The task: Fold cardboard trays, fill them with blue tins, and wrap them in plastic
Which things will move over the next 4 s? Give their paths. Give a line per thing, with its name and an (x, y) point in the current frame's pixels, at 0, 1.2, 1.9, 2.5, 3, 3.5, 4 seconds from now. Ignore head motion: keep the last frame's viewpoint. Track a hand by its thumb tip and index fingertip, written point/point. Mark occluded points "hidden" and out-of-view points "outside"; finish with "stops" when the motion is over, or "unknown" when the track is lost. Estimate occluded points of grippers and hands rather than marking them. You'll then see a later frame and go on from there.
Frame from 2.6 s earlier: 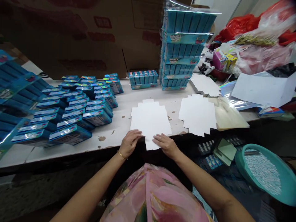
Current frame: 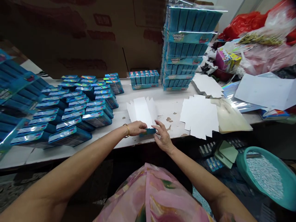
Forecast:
white and blue cardboard tray: (143, 115) (139, 116) (142, 117) (144, 117) (146, 123) (140, 137) (141, 145)
left hand: (146, 132)/(146, 134) (140, 131)/(143, 128) (143, 137)/(144, 138) (142, 138)/(144, 133) (130, 120)/(125, 114) (125, 123)/(125, 114) (132, 125)/(135, 125)
right hand: (157, 136)/(151, 127) (154, 133)/(148, 126) (154, 132)/(149, 126) (148, 135)/(146, 134) (137, 147)/(140, 146) (145, 118)/(147, 113) (144, 122)/(139, 123)

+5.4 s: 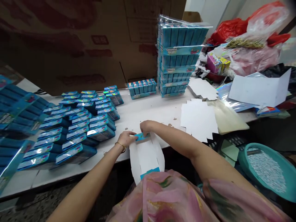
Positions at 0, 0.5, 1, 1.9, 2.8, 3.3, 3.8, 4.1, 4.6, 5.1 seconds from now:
white and blue cardboard tray: (147, 157) (152, 145) (153, 143) (148, 130) (135, 126) (133, 128) (136, 127) (142, 130) (139, 136) (138, 135)
left hand: (137, 136)/(136, 135) (138, 163)/(141, 156) (146, 162)/(145, 163) (135, 142)/(133, 143) (139, 141)/(141, 140) (133, 143)/(135, 147) (134, 144)/(135, 147) (136, 148)/(136, 152) (129, 151)/(128, 154) (134, 148)/(134, 144)

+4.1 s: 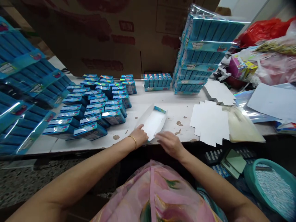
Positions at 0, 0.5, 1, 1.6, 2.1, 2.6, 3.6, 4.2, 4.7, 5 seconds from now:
white and blue cardboard tray: (152, 122) (148, 127) (148, 126) (150, 133) (167, 128) (161, 127) (159, 134) (157, 132) (147, 130) (147, 130)
left hand: (144, 138)/(143, 142) (136, 139)/(135, 142) (142, 137)/(142, 134) (148, 144)/(147, 146) (157, 128)/(156, 126) (156, 135)/(154, 133) (150, 128)/(150, 129) (148, 129)/(149, 129) (128, 127)/(122, 121) (115, 133)/(106, 125)
right hand: (158, 141)/(153, 136) (154, 132)/(156, 130) (149, 130)/(151, 128) (162, 136)/(159, 137) (173, 125)/(165, 122) (167, 137)/(167, 134) (165, 124)/(163, 124) (170, 118)/(167, 118) (125, 114)/(125, 100) (112, 122)/(105, 105)

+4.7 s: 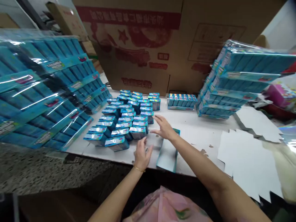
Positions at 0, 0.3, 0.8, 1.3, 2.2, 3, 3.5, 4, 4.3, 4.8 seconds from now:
bunch of blue tins: (139, 127) (138, 127) (142, 132) (144, 129) (171, 133) (173, 132) stops
bunch of blue tins: (147, 112) (147, 112) (147, 112) (147, 112) (147, 112) (146, 110) (146, 114) (150, 155) (168, 158) (167, 167)
left hand: (152, 146)/(147, 137) (138, 149)/(132, 139) (148, 141)/(133, 124) (147, 136)/(136, 122) (172, 149)/(166, 125) (144, 115)/(136, 109) (140, 107)/(140, 106) unknown
right hand: (151, 132)/(153, 118) (138, 137)/(135, 119) (147, 142)/(136, 127) (149, 124)/(151, 117) (169, 138)/(173, 122) (147, 121)/(148, 102) (149, 103)/(151, 103) (154, 167)/(161, 144) (178, 172)/(183, 152) (173, 186)/(181, 165)

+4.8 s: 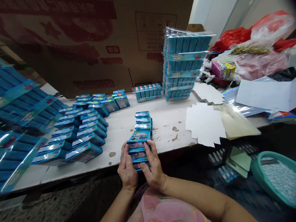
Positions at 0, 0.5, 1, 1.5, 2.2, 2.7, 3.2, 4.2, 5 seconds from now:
white and blue cardboard tray: (150, 133) (150, 134) (149, 135) (145, 144) (153, 139) (152, 150) stops
bunch of blue tins: (139, 152) (140, 140) (142, 137) (141, 140) (147, 141) (151, 146) stops
clear plastic bag: hidden hidden hidden hidden hidden (235, 121) (244, 119) (152, 123) (129, 74)
left hand: (128, 156)/(126, 146) (125, 133)/(131, 128) (138, 134)/(135, 127) (133, 110)/(139, 110) (140, 120)/(144, 123) unknown
right hand: (142, 165)/(145, 144) (138, 139)/(139, 123) (144, 140)/(146, 122) (140, 120)/(140, 113) (212, 130)/(211, 125) (233, 128)/(234, 129) (257, 116)/(250, 118) (162, 127)/(166, 126) (152, 95)/(151, 93)

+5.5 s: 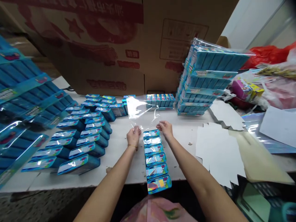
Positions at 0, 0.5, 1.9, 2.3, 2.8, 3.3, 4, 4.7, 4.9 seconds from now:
white and blue cardboard tray: (156, 171) (156, 171) (156, 171) (156, 171) (156, 171) (156, 171) (154, 179) (149, 163) (151, 165)
bunch of blue tins: (153, 142) (153, 142) (153, 142) (153, 142) (153, 142) (153, 142) (155, 152) (154, 145) (154, 149)
bunch of blue tins: (157, 172) (157, 172) (157, 172) (157, 172) (157, 172) (157, 172) (157, 188) (151, 172) (152, 176)
clear plastic bag: (144, 113) (149, 126) (151, 127) (152, 127) (152, 128) (150, 133) (154, 164) (151, 152) (152, 155)
left hand: (138, 127)/(139, 128) (141, 137)/(143, 139) (142, 138)/(142, 140) (142, 140)/(143, 141) (142, 150)/(143, 151) (141, 151)/(139, 155) (137, 206)/(136, 214) (133, 183)/(135, 183) (135, 182)/(135, 180)
right hand: (160, 124)/(159, 123) (161, 134)/(158, 134) (163, 136)/(159, 137) (164, 138)/(159, 138) (164, 147)/(161, 149) (165, 148)/(165, 151) (176, 196)/(179, 204) (167, 180)/(167, 187) (165, 180)/(164, 178)

